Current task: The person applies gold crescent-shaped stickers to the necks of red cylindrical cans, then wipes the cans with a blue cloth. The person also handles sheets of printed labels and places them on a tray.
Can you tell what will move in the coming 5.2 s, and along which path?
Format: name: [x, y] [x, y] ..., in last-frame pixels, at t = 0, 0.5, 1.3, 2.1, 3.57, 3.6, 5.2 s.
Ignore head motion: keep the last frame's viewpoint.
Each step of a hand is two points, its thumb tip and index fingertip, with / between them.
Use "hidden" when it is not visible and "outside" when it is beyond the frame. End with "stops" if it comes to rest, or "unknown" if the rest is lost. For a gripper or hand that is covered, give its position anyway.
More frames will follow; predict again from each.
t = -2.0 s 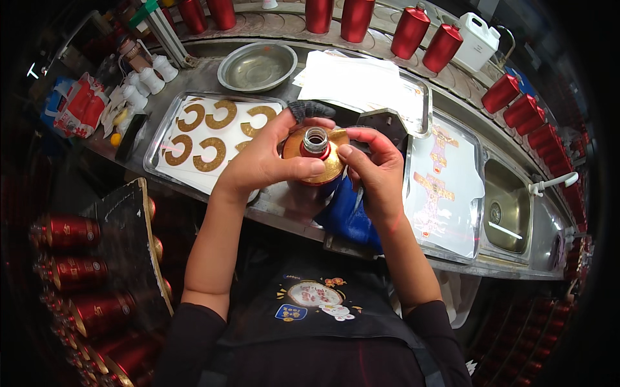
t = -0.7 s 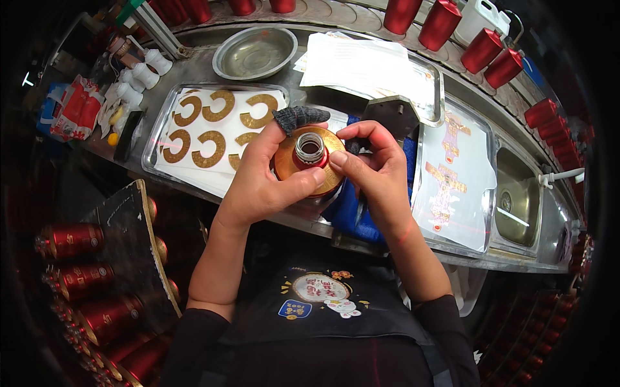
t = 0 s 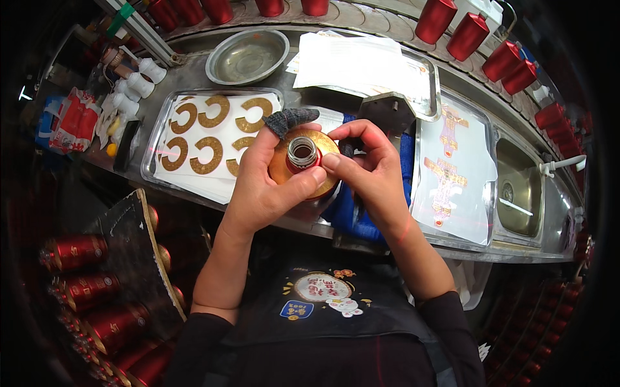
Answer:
red metal bottle: [305, 169] [307, 170] [310, 170] [312, 165] [330, 165] [327, 166] [315, 160]
gold crescent sticker: [320, 178] [316, 177] [314, 182] [308, 174] [325, 172] [322, 172] [316, 174]
blue scraper with black grip: [356, 184] [382, 163] [383, 158] [355, 175] [366, 169] [365, 169] [310, 212]
left hand: [321, 170]/[311, 122] [313, 184]/[295, 109] [323, 204]/[310, 132] [332, 188]/[308, 130] [342, 196]/[316, 130] [342, 196]/[313, 128] [331, 176]/[303, 140]
right hand: [329, 158]/[334, 137] [383, 137]/[376, 130] [364, 148]/[375, 132] [343, 201]/[327, 195] [348, 193]/[348, 187] [349, 192]/[347, 185] [318, 224]/[298, 218]

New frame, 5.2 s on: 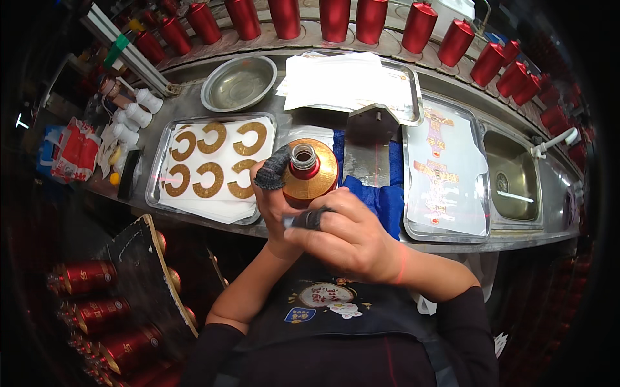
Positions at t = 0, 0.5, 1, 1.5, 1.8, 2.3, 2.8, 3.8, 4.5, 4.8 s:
red metal bottle: [309, 174] [298, 179] [296, 184] [295, 178] [289, 176] [287, 175] [296, 176] [308, 176] [310, 179] [312, 182]
gold crescent sticker: [311, 187] [299, 193] [297, 196] [298, 189] [291, 186] [290, 188] [299, 189] [302, 185] [305, 189] [307, 194]
blue scraper with black grip: [308, 220] [343, 196] [334, 148] [360, 154] [331, 141] [344, 137] [354, 135] [325, 187] [346, 188] [360, 156]
left hand: [325, 188]/[296, 157] [326, 204]/[286, 159] [313, 217]/[294, 152] [314, 226]/[277, 142] [307, 210]/[284, 142] [304, 214]/[280, 137] [309, 218]/[282, 143] [332, 192]/[283, 160] [337, 204]/[286, 160] [326, 221]/[301, 152]
right hand: [317, 230]/[298, 225] [335, 211]/[330, 198] [326, 149]/[332, 135] [338, 150]/[345, 134] [325, 137]/[329, 126] [326, 133]/[333, 122] [334, 154]/[332, 143] [321, 218]/[301, 212] [336, 206]/[330, 193] [344, 154]/[350, 141]

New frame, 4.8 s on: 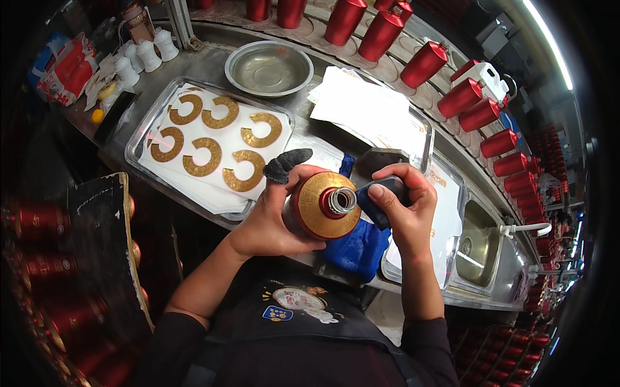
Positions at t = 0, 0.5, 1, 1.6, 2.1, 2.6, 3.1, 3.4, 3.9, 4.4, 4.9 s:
red metal bottle: [325, 205] [328, 206] [331, 206] [335, 207] [332, 199] [378, 237] [374, 220] [374, 222] [375, 220] stops
gold crescent sticker: [316, 215] [318, 220] [321, 218] [340, 206] [321, 197] [383, 182] [383, 171] [384, 170] [385, 177] stops
blue scraper with black grip: [381, 198] [357, 151] [374, 157] [362, 250] [365, 247] [386, 275] [388, 255] [384, 259] [386, 263] [429, 245] [365, 134]
left hand: [324, 245]/[325, 172] [325, 252]/[321, 164] [325, 247]/[332, 174] [341, 232]/[330, 188] [328, 230]/[315, 159] [400, 224]/[369, 180] [383, 221]/[344, 182] [383, 232]/[345, 192] [379, 240]/[349, 196] [341, 176]/[322, 149] [314, 115]/[293, 112]
right hand: [368, 191]/[375, 180] [339, 158]/[344, 144] [355, 157]/[364, 145] [346, 261]/[342, 256] [357, 254]/[366, 237] [349, 280]/[392, 245] [353, 267]/[388, 232] [356, 270]/[388, 233] [362, 276]/[385, 237] [417, 240]/[419, 220] [345, 111]/[342, 105]

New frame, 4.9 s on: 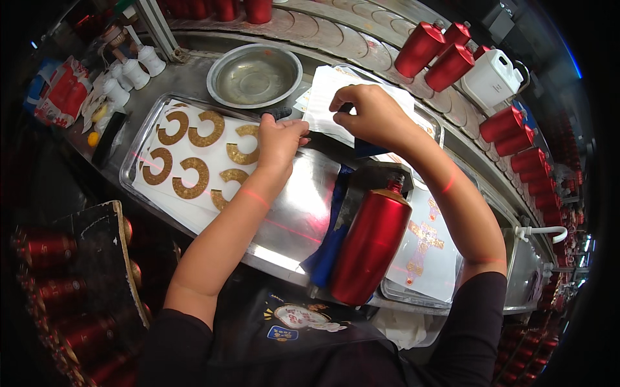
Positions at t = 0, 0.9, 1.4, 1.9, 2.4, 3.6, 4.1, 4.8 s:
blue scraper with black grip: [366, 141] [419, 130] [525, 324] [438, 324] [460, 312] [362, 380] [373, 383] [379, 382]
blank white paper sheet: [356, 106] [392, 90] [513, 281] [414, 317] [417, 306] stops
left hand: [308, 122]/[285, 119] [306, 128]/[284, 123] [275, 125]/[259, 117] [258, 123]/[246, 120] [279, 132]/[267, 121] [411, 315]/[428, 298] [416, 314]/[428, 301] [414, 315]/[423, 303]
right hand: [341, 117]/[339, 109] [422, 89]/[421, 90] [551, 309]/[550, 304] [453, 320]/[453, 320] [482, 302]/[483, 299] [375, 385]/[374, 386] [386, 382]/outside [388, 379]/[386, 384]

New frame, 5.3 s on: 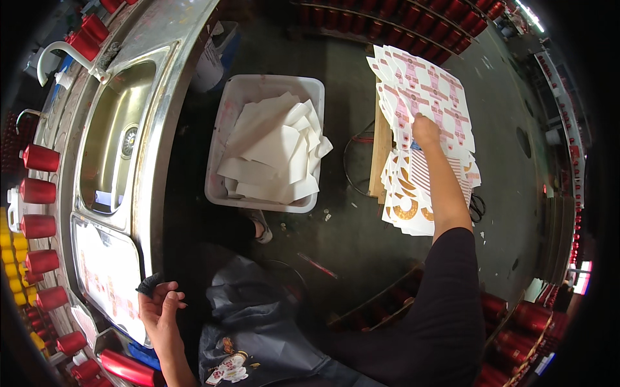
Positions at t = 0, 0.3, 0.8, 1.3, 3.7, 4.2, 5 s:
blue scraper with black grip: [416, 144] [420, 131] [406, 146] [404, 145] [555, 129] [344, 234] [212, 126]
stack of pink printed label sheets: [426, 99] [425, 93] [422, 99] [423, 98] [334, 273] [158, 204] [122, 209]
left hand: [171, 292]/[159, 278] [172, 288]/[162, 275] [175, 289]/[165, 277] [178, 288]/[169, 276] [220, 227]/[211, 190] [125, 234]/[101, 210] [101, 258]/[107, 236]
right hand: [418, 122]/[419, 122] [423, 109]/[423, 108] [397, 131]/[402, 120] [397, 127]/[402, 123] [552, 164]/[541, 128] [356, 164]/[289, 167] [171, 140]/[161, 128]

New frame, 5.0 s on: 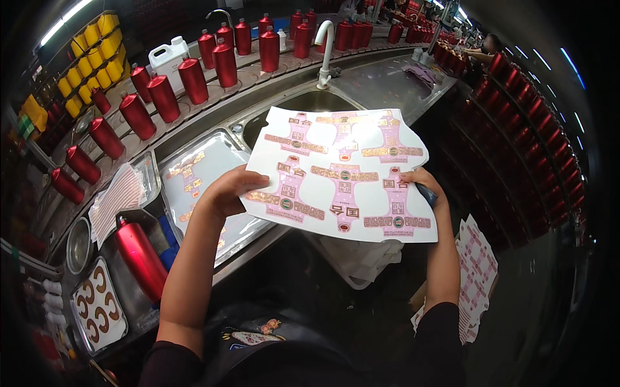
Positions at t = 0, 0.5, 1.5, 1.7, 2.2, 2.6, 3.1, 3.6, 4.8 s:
blue scraper with black grip: [425, 193] [398, 171] [357, 157] [362, 153] [359, 156] [356, 154] [325, 153] [316, 161] [321, 169]
stack of pink printed label sheets: [339, 174] [314, 140] [303, 139] [304, 136] [302, 135] [302, 133] [303, 130] [304, 129] [314, 138]
left hand: [263, 175]/[272, 169] [272, 152]/[277, 143] [285, 161]/[286, 155] [287, 162]/[288, 157] [289, 157]/[293, 159] [289, 159]/[297, 165] [294, 165]/[302, 171] [300, 167]/[301, 168] [275, 135]/[261, 134]
right hand: [401, 177]/[387, 163] [403, 136]/[386, 143] [353, 135]/[358, 115] [354, 134]/[358, 114] [352, 140]/[360, 122] [348, 145]/[356, 135] [314, 138]/[319, 128] [301, 153]/[310, 143] [314, 163]/[318, 157]

